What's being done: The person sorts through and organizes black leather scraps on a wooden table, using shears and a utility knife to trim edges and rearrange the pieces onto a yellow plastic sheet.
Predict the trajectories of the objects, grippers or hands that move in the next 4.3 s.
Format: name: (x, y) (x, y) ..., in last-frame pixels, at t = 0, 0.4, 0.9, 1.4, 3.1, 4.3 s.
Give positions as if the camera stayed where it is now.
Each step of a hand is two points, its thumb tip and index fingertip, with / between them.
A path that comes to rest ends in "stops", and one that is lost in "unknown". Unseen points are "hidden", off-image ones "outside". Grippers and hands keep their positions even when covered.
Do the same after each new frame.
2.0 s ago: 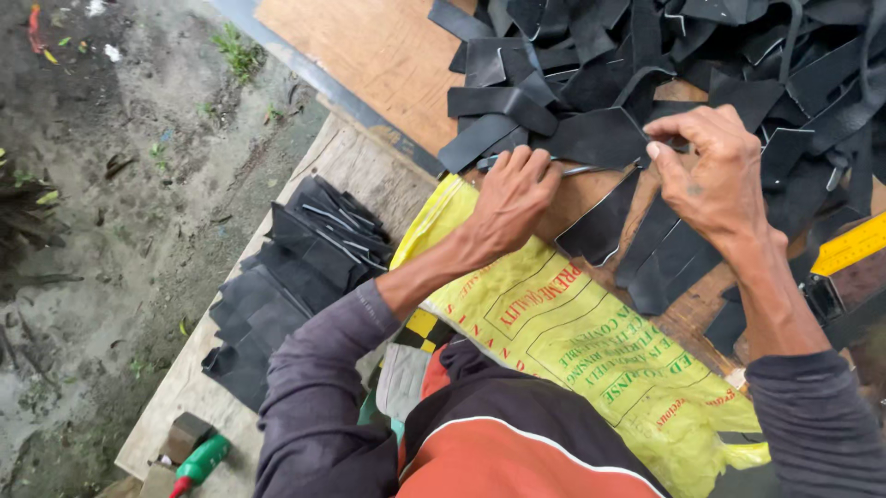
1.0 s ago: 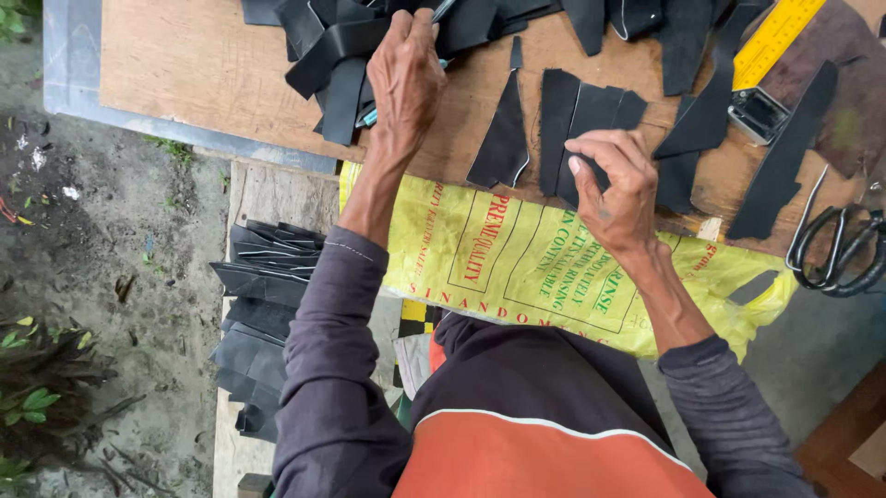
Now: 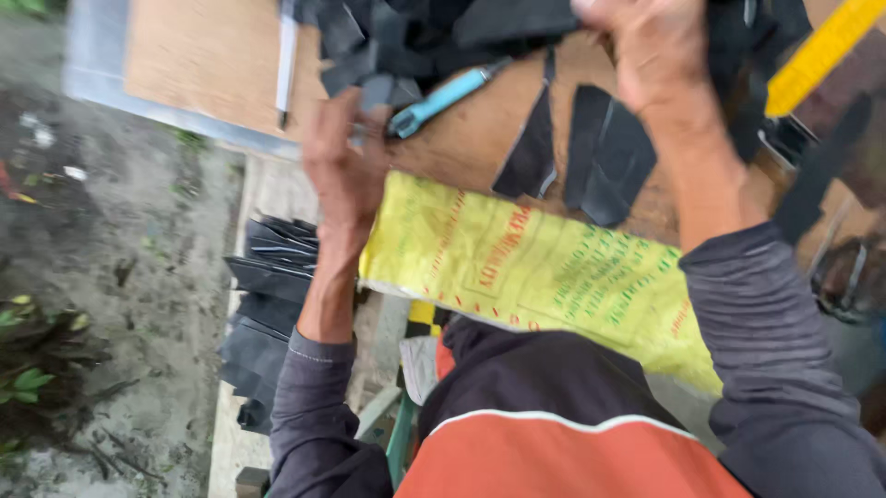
triangular black leather piece: (530, 152) (533, 149) (490, 145) (427, 140) stops
wide tapered black leather piece: (519, 17) (679, 131) (615, 160) (612, 159) hidden outside
left hand: (387, 122)/(365, 100) (537, 185)/(506, 148) (483, 160)/(468, 147) (532, 168)/(519, 156) outside outside
right hand: (583, 19)/(590, 7) (717, 95)/(729, 60) (662, 141)/(659, 108) (650, 133)/(649, 103) unknown

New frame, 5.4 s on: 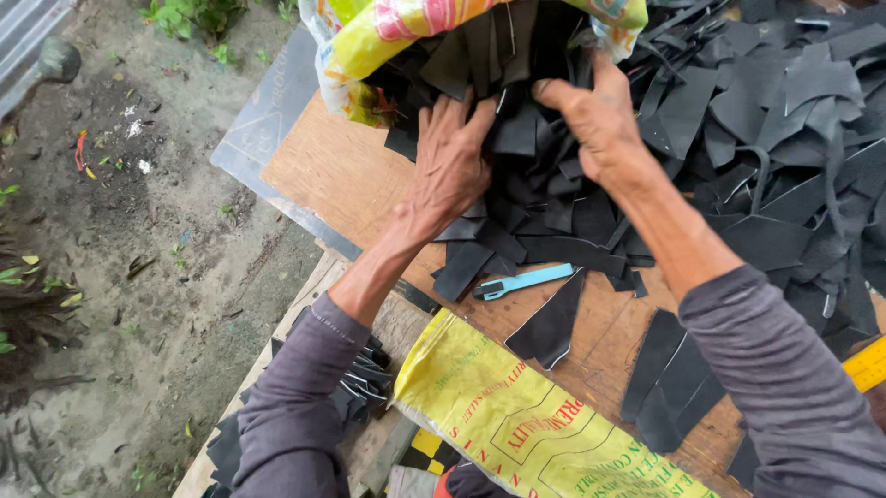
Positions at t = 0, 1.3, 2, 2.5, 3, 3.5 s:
colorful printed sack: (429, 25) (429, 25) (429, 25) outside outside outside
heap of black leather scraps: (498, 83) (536, 163) (501, 151) (484, 104) (485, 114) (476, 143)
left hand: (488, 145)/(494, 88) (471, 163)/(441, 118) (406, 195)/(395, 174) outside outside outside
right hand: (543, 79)/(555, 26) (599, 124)/(630, 104) (510, 326)/(498, 311) (559, 5)/outside outside outside

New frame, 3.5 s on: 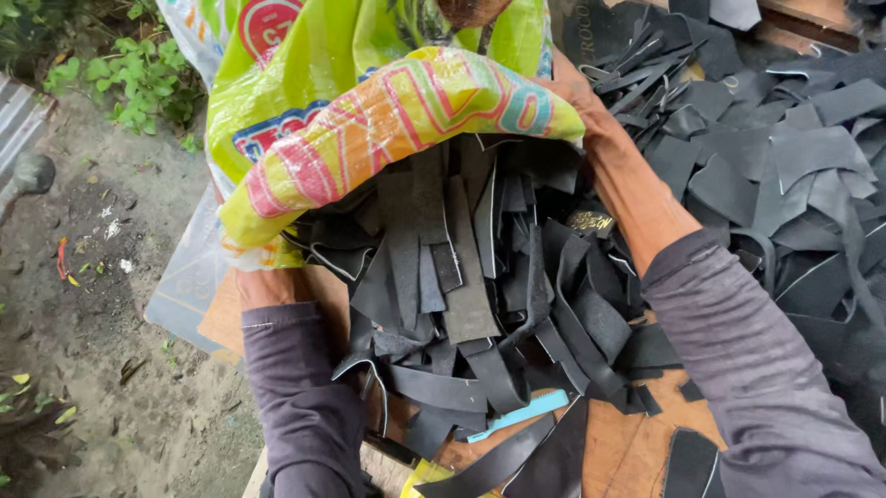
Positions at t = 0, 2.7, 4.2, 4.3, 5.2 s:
colorful printed sack: (388, 97) (412, 71) hidden hidden hidden
heap of black leather scraps: (450, 263) (486, 208) (451, 261) (464, 267) (511, 400)
right hand: (519, 60)/(506, 29) (459, 68)/(482, 52) (530, 264)/(518, 159) (562, 306)/(577, 195) (636, 465)/(639, 423)

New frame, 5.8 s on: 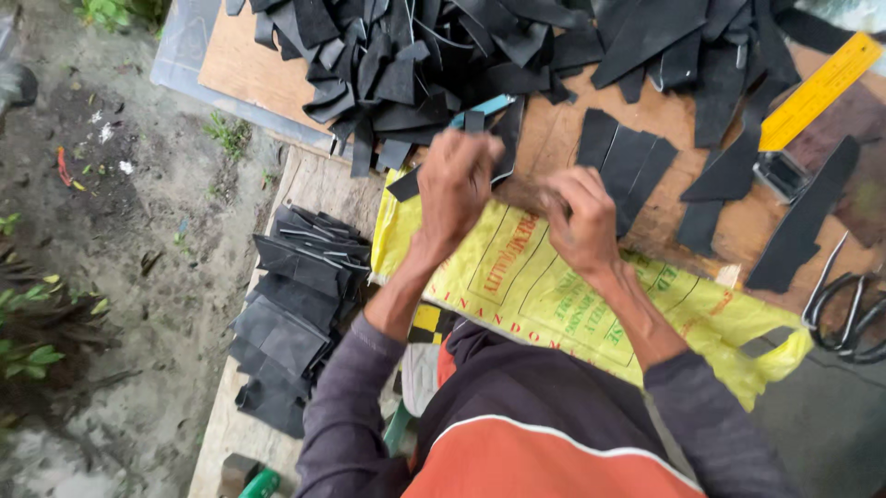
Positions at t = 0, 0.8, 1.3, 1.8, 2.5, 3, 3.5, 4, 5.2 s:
light blue utility knife: (485, 108) (495, 30) (590, 129) (686, 174) (660, 173) (664, 176) (720, 162) (725, 173) (818, 174)
heap of black leather scraps: (395, 62) (395, 62) (395, 62) (395, 62) (395, 62) (395, 62) (440, 61) (399, 52) (399, 52)
curved black leather piece: (725, 173) (725, 173) (725, 173) (725, 173) (725, 173) (725, 173) (725, 173) (725, 173) (763, 120)
left hand: (501, 142)/(491, 134) (496, 37)/(490, 29) (578, 136)/(571, 125) (385, 8)/outside outside outside (403, 26)/outside (517, 131)/(516, 112) (739, 94)/(721, 102)
right hand: (545, 189)/(541, 176) (517, 208)/(513, 175) (589, 171)/(591, 145) (672, 192)/(675, 178) (649, 195)/(649, 176) (653, 198)/(655, 180) (708, 203)/(732, 178) (706, 208)/(739, 178) (783, 213)/(797, 203)

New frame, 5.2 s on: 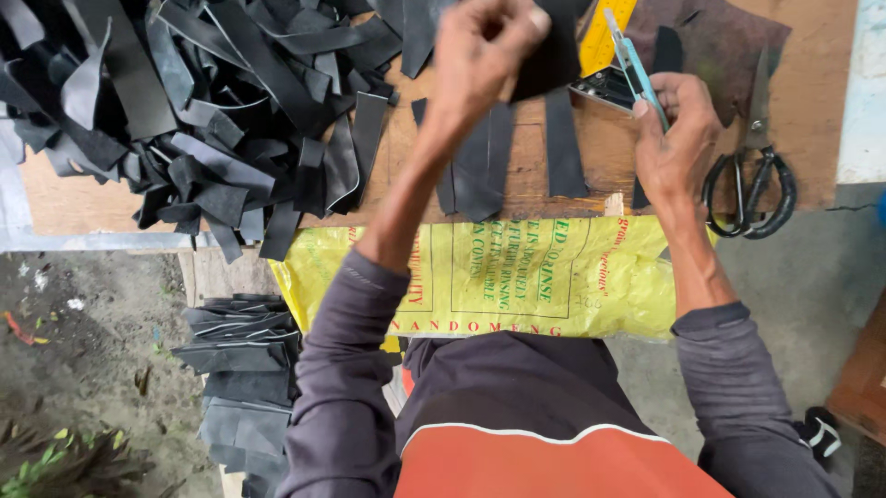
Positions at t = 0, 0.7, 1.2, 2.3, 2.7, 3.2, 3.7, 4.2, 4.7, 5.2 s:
light blue utility knife: (637, 76) (625, 95) stops
curved black leather piece: (547, 53) (467, 213) (467, 177) (523, 164) (521, 174) (409, 208) (401, 193) (402, 186) (349, 172) (357, 176)
short black leather strip: (563, 149) (563, 149) (563, 149) (563, 149) (563, 149) (604, 139) (561, 147) (559, 147) (551, 145) (562, 146)
left hand: (536, 20)/(527, 32) (464, 204)/(481, 181) (440, 159)/(427, 148) (512, 219)/(515, 192) (509, 222)/(515, 194) (387, 250)/(385, 218) (380, 235)/(376, 202) (378, 230)/(374, 197) (336, 217)/(327, 192) (322, 247)/(303, 234)
right hand: (647, 109)/(654, 95) (514, 207)/(514, 181) (525, 201)/(525, 174) (604, 128)/(601, 114) (583, 125)/(588, 97) (624, 125)/(632, 108) (548, 204)/(566, 140) (542, 209)/(555, 151) (556, 182)/(551, 148) (652, 172)/(649, 155)

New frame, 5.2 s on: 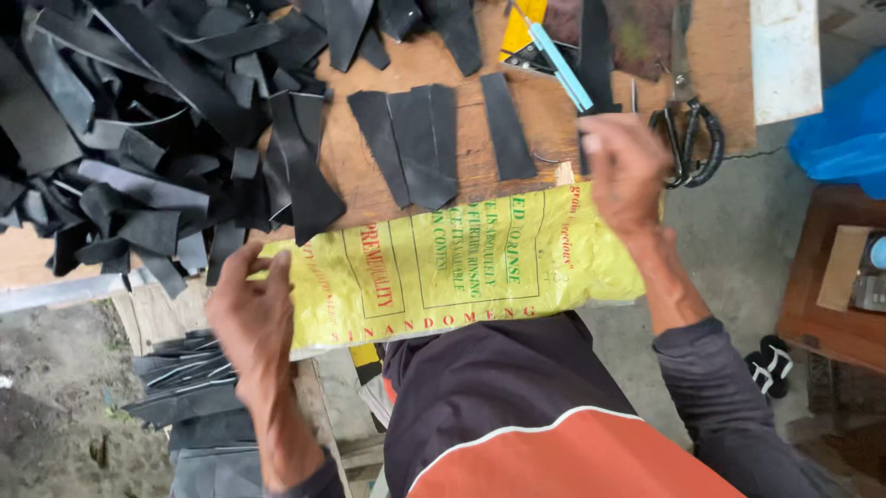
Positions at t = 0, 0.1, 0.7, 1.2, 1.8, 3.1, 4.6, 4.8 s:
long black leather strip: hidden hidden hidden hidden hidden hidden (167, 66) (180, 82)
left hand: (281, 258)/(258, 247) (257, 286)/(233, 276) (122, 412)/(95, 405) outside (67, 48)/(19, 35) (436, 243)/(435, 232) (34, 128)/(10, 114) (92, 83)/(70, 74)
right hand: (596, 137)/(591, 121) (651, 120)/(649, 110) (438, 108)/(434, 95) (206, 97)/(192, 45) (246, 90)/(226, 33) (418, 158)/(427, 161) (191, 86)/(185, 69) (203, 102)/(191, 75)

